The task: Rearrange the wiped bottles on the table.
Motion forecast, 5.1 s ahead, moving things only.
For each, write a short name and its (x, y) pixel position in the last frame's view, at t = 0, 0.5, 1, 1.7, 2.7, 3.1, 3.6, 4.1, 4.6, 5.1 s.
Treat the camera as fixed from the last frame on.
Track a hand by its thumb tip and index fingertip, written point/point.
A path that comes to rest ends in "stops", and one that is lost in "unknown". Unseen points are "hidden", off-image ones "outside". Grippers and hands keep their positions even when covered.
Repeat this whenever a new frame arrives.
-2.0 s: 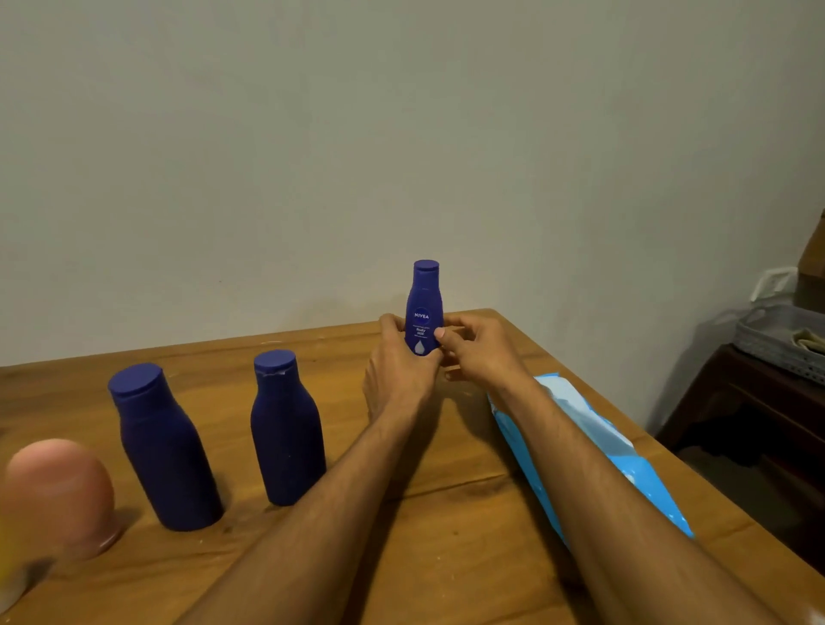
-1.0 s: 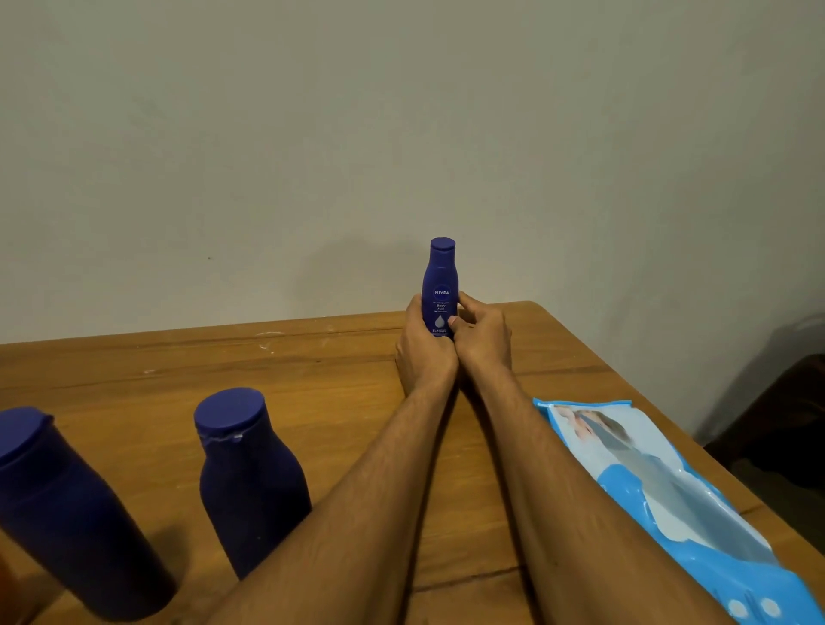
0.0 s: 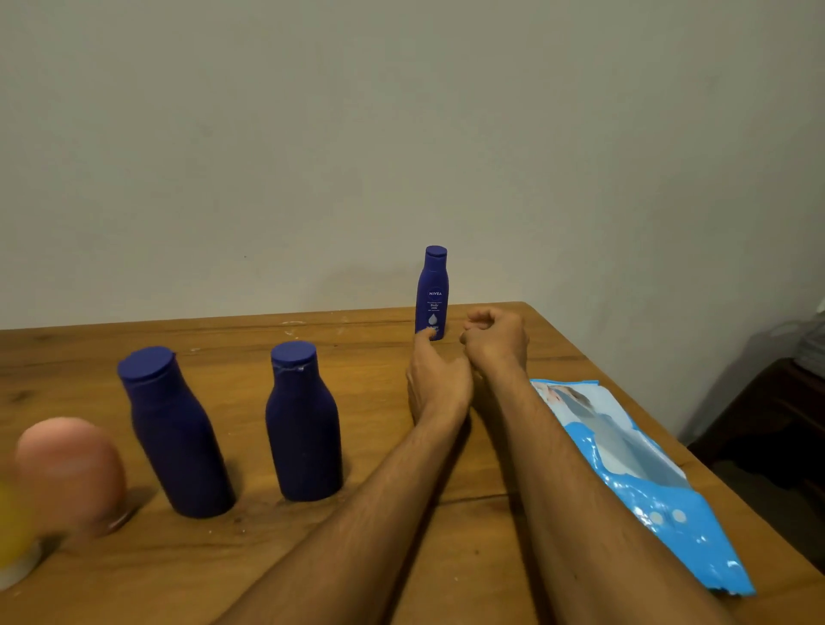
plain dark blue bottle: (303, 425) (303, 425) (303, 425) (331, 362) (382, 302) (377, 299) stops
left hand: (454, 357)/(427, 325) (430, 450)/(437, 458) (301, 512)/(255, 447) (337, 435)/(298, 352) (379, 348)/(361, 300) (373, 343)/(356, 297) (371, 341)/(362, 295) (376, 343)/(360, 296) (382, 343)/(349, 298) (374, 369)/(359, 330)
right hand: (466, 324)/(471, 311) (414, 380)/(419, 361) (314, 483)/(326, 426) (338, 401)/(341, 369) (390, 326)/(400, 303) (385, 333)/(394, 300) (389, 338)/(394, 304) (385, 342)/(392, 302) (380, 343)/(392, 303) (373, 367)/(385, 329)

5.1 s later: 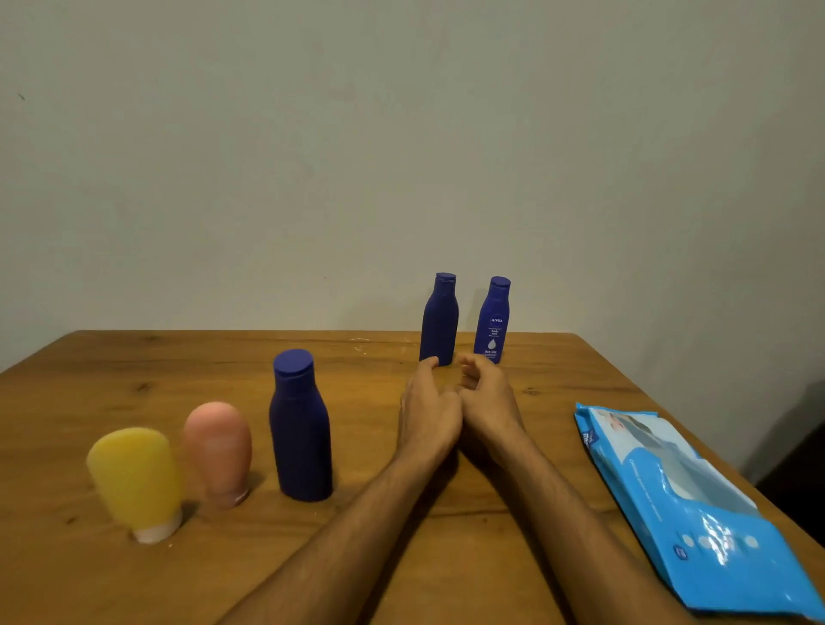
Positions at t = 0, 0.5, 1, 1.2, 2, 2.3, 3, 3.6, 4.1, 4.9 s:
plain dark blue bottle: (300, 428) (300, 428) (300, 428) (297, 424) (346, 355) (368, 333) (382, 319) stops
left hand: (447, 386)/(432, 349) (393, 454)/(395, 447) (319, 494)/(290, 458) (317, 499)/(272, 439) (347, 428)/(326, 351) (366, 389)/(350, 331) (379, 365)/(368, 321) (383, 362)/(361, 321) (388, 393)/(368, 348) (286, 503)/(278, 505)
right hand: (445, 384)/(456, 351) (395, 434)/(390, 408) (313, 471)/(337, 417) (311, 472)/(320, 427) (363, 391)/(370, 356) (384, 362)/(390, 342) (395, 354)/(404, 327) (393, 357)/(406, 328) (391, 374)/(392, 350) (263, 470)/(266, 436)

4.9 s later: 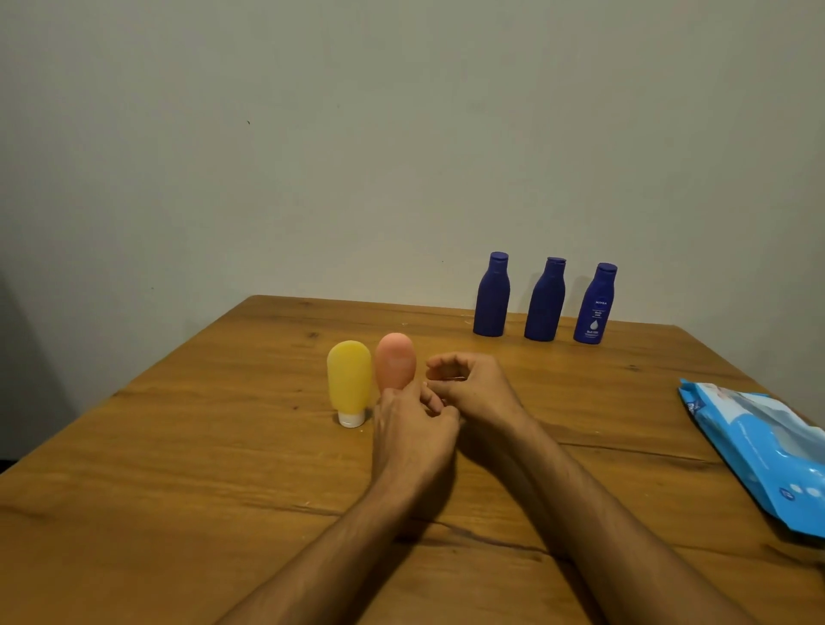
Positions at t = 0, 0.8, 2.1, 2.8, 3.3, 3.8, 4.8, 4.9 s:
pink squeeze bottle: (396, 366) (405, 365) (434, 305) (427, 299) stops
left hand: (450, 407)/(446, 406) (440, 421)/(413, 378) (439, 321)/(417, 295) (435, 317)/(412, 292) (442, 327)/(427, 309) (475, 350)/(459, 321) (352, 393)/(343, 367) (351, 385)/(345, 364)
right hand: (426, 387)/(428, 364) (404, 389)/(408, 366) (435, 317)/(443, 305) (429, 316)/(438, 301) (435, 319)/(447, 306) (455, 331)/(455, 324) (352, 397)/(353, 377) (351, 392)/(352, 371)

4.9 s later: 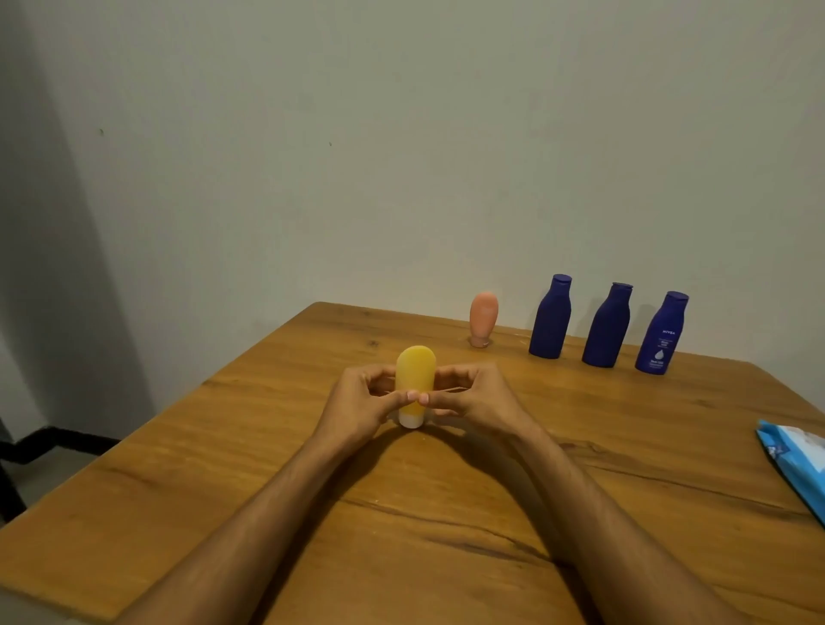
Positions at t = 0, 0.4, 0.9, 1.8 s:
yellow squeeze bottle: (414, 383) (417, 326) (428, 311) (428, 311)
left hand: (418, 392)/(411, 372) (417, 328)/(412, 315) (426, 311)/(421, 301) (421, 317)/(413, 303)
right hand: (419, 398)/(419, 379) (417, 333)/(425, 319) (427, 316)/(437, 303) (439, 327)/(448, 311)

